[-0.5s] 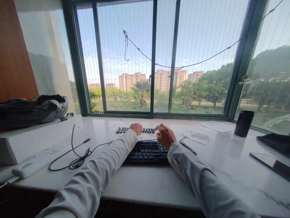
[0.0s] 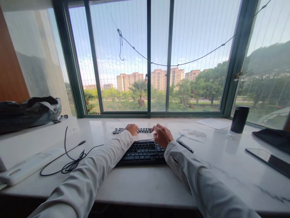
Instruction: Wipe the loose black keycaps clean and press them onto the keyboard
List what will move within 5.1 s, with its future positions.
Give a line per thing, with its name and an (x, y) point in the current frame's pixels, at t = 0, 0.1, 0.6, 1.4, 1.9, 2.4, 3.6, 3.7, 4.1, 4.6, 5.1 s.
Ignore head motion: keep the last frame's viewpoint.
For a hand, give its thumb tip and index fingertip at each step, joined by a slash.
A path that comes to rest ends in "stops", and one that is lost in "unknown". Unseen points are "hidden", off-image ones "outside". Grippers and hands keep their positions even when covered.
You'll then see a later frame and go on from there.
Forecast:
white cleaning wipe: (154, 131) (154, 132) (158, 130) (154, 135) (150, 139) (153, 140) (154, 142) (154, 142) (151, 137) (154, 139) (153, 137)
black keycap: hidden hidden (140, 126) (149, 134) (149, 131) (149, 133) hidden hidden hidden hidden (147, 134)
left hand: (137, 134)/(137, 132) (137, 134)/(138, 132) (141, 129)/(140, 127) (148, 136)/(149, 134) (149, 132)/(149, 131) (148, 133)/(150, 132) (151, 138)/(150, 135) (151, 138)/(149, 135) (149, 132)/(150, 135) (150, 131)/(152, 140) (148, 132)/(151, 136)
right hand: (156, 133)/(152, 132) (156, 133)/(153, 132) (157, 129)/(157, 126) unknown

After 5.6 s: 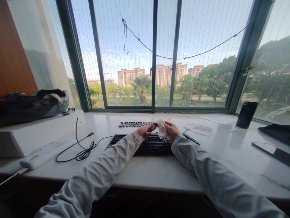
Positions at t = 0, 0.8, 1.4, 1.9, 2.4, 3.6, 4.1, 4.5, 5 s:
white cleaning wipe: (162, 128) (163, 133) (161, 136) (154, 139) (153, 140) (153, 141) (151, 142) (155, 135) (160, 128)
black keycap: (155, 124) (155, 126) (155, 129) (145, 139) (143, 141) (144, 142) (144, 143) (144, 144) hidden
left hand: (155, 123)/(157, 127) (156, 123)/(157, 126) (156, 130)/(156, 128) (143, 141)/(143, 139) (142, 142)/(143, 140) (143, 142)/(144, 141) (144, 143)/(143, 141) (144, 144)/(143, 142) (135, 132)/(134, 132)
right hand: (161, 123)/(159, 122) (157, 127)/(157, 125) (155, 128)/(154, 130) (147, 141)/(145, 139) (146, 141)/(145, 141) (147, 142)/(144, 142) (145, 143)/(147, 145) (145, 145)/(147, 147) (162, 128)/(158, 123)

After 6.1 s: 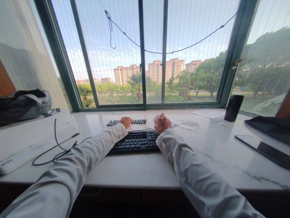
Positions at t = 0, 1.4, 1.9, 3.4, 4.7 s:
white cleaning wipe: (155, 120) (149, 122) (147, 123) (144, 128) (147, 125)
left hand: (131, 124)/(131, 124) (144, 123)/(145, 122) (143, 124)/(144, 117) (142, 131)/(144, 119) (142, 127)/(144, 117)
right hand: (156, 121)/(157, 120) (150, 123)/(150, 121) (149, 117)/(146, 118) (141, 128)/(144, 131) (144, 123)/(143, 122)

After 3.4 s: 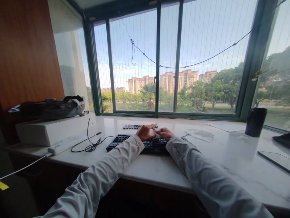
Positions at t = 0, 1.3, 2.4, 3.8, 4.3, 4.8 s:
left hand: (155, 135)/(158, 124) (156, 130)/(158, 122) (156, 130)/(154, 129) (155, 126)/(155, 126) (155, 128)/(154, 128) (156, 126)/(154, 126)
right hand: (154, 131)/(156, 135) (157, 128)/(156, 126) (157, 126)/(155, 128) (157, 124)/(154, 125) (156, 126)/(154, 128) (158, 123)/(153, 124)

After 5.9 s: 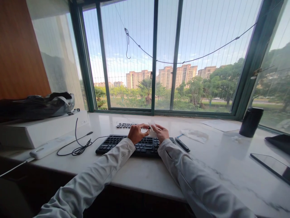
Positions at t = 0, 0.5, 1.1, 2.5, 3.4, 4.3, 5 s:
right hand: (152, 126)/(153, 124) (153, 124)/(153, 125) (149, 128)/(149, 130) (151, 125)/(150, 126) (148, 129)/(147, 133) (149, 129)/(149, 133) (150, 127)/(149, 131)

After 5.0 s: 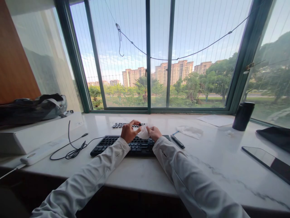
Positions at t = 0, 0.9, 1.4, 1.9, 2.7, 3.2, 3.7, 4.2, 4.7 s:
white cleaning wipe: (144, 133) (141, 138) stops
black keycap: (140, 125) (125, 142) (126, 143) stops
left hand: (142, 127)/(140, 124) (125, 144)/(126, 141) stops
right hand: (145, 126)/(145, 130) (141, 138)/(141, 140) (141, 138)/(141, 140) stops

